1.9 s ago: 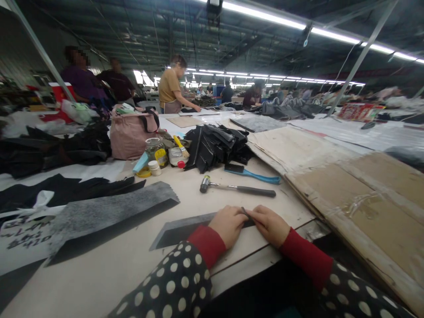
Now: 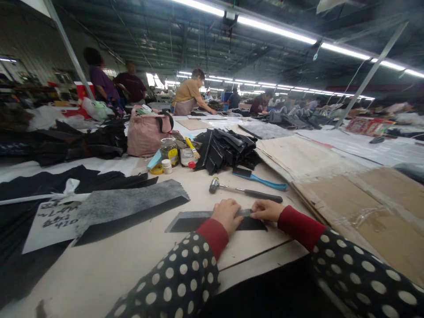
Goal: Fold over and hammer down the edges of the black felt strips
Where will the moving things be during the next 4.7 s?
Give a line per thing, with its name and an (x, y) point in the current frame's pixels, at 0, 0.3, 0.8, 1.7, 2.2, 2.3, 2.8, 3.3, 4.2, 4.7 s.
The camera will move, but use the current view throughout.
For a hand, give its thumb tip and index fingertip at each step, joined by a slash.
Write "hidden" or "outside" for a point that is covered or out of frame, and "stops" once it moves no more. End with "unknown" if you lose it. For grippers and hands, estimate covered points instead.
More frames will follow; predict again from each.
black felt strip: (217, 221) (218, 221) (218, 221) (231, 220) (231, 218) (232, 218) (231, 220) (231, 220) (228, 224) (227, 224)
left hand: (243, 219)/(242, 211) (237, 210)/(241, 209) (237, 211)/(244, 211) (233, 210)/(239, 210) (236, 212)/(238, 216) (235, 212)/(239, 216) (218, 214)/(225, 213) (218, 216)/(226, 219) (206, 217)/(213, 219) (194, 216)/(203, 212)
right hand: (250, 216)/(254, 212) (253, 213)/(252, 211) (255, 212)/(247, 210) (255, 215)/(249, 211) (249, 219)/(245, 220) (244, 218)/(244, 219) (243, 216)/(234, 212) (235, 220)/(233, 222) (223, 223)/(217, 224) (216, 219)/(213, 220)

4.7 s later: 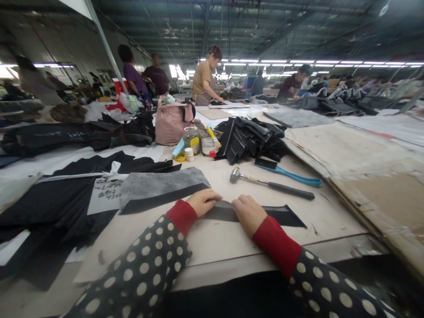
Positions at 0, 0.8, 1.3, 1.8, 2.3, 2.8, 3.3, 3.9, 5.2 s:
black felt strip: (248, 214) (252, 215) (247, 224) (253, 254) (251, 250) (252, 253) (253, 253) (253, 254) (260, 211)
left hand: (215, 202)/(224, 200) (221, 207)/(221, 209) (219, 211)/(224, 195) (238, 208)/(239, 194) (225, 199)/(230, 198) (223, 199)/(230, 202) (223, 195)/(230, 194) (232, 204)/(237, 203) (232, 208)/(230, 210)
right hand: (236, 207)/(234, 209) (231, 210)/(228, 212) (267, 233)/(256, 221) (240, 204)/(235, 199) (239, 204)/(232, 200) (242, 205)/(234, 204) (240, 204)/(233, 206) (245, 201)/(241, 200) (258, 207)/(254, 204)

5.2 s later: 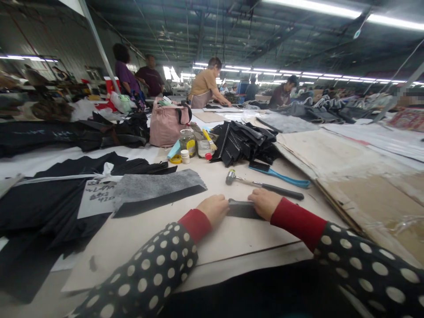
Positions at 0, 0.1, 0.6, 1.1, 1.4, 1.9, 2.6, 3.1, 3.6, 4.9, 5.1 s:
small hammer with black grip: (262, 185) (262, 185) (262, 185) (262, 185) (262, 185) (262, 185) (271, 185) (289, 221) (313, 212) (269, 197) (262, 185)
left hand: (229, 209)/(226, 211) (226, 207)/(227, 210) (227, 206)/(230, 204) (225, 206)/(231, 196) (227, 206)/(232, 201) (232, 207)/(230, 206) (231, 211)/(235, 199) (231, 211)/(236, 201) (230, 210)/(235, 200) (230, 210)/(232, 197) (233, 216)/(233, 197)
right hand: (253, 208)/(249, 205) (246, 205)/(242, 203) (239, 203)/(231, 201) (240, 204)/(232, 201) (240, 203)/(233, 202) (240, 205)/(234, 205) (276, 195)/(273, 192) (302, 235)/(290, 219) (331, 241)/(319, 222) (279, 207)/(272, 196) (266, 188)/(262, 181)

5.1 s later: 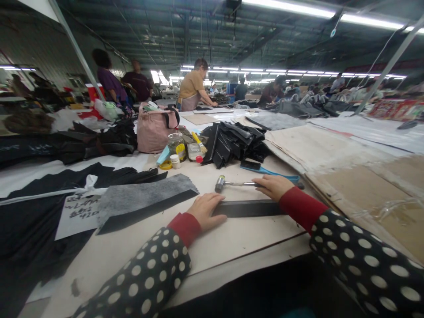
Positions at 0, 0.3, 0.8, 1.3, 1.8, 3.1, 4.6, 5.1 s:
left hand: (225, 219)/(225, 198) (224, 218)/(227, 202) (229, 218)/(232, 206) (228, 217)/(230, 212) (226, 209)/(225, 212) (229, 214)/(232, 206) (228, 220)/(228, 206) (218, 230)/(222, 210)
right hand: (257, 187)/(253, 180) (249, 202)/(243, 191) (248, 218)/(241, 206) (246, 220)/(240, 209) (245, 217)/(241, 209) (250, 214)/(241, 208) (252, 223)/(250, 207) (273, 235)/(265, 212)

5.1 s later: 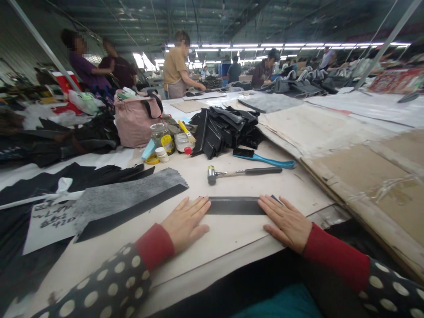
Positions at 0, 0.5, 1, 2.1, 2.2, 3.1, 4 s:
black felt strip: (235, 205) (235, 206) (238, 206) (223, 155) (219, 138) hidden hidden
left hand: (208, 227)/(212, 205) (260, 224)/(257, 199) (230, 224)/(230, 202) (262, 248)/(269, 231) (261, 247)/(268, 232) (259, 236)/(270, 226) unknown
right hand: (266, 226)/(258, 203) (264, 227)/(257, 203) (265, 227)/(257, 205) (255, 160)/(255, 161) (249, 145)/(250, 148) (345, 190)/(333, 185) unknown

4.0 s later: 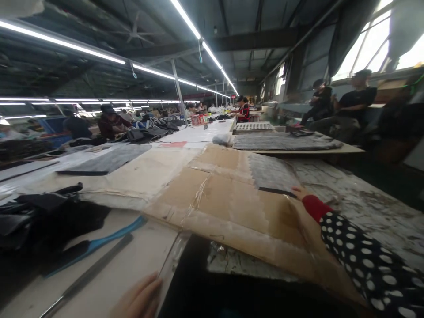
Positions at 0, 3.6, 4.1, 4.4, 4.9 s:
gray felt piece with black edge: (273, 175) hidden (146, 214) (151, 213) (153, 213)

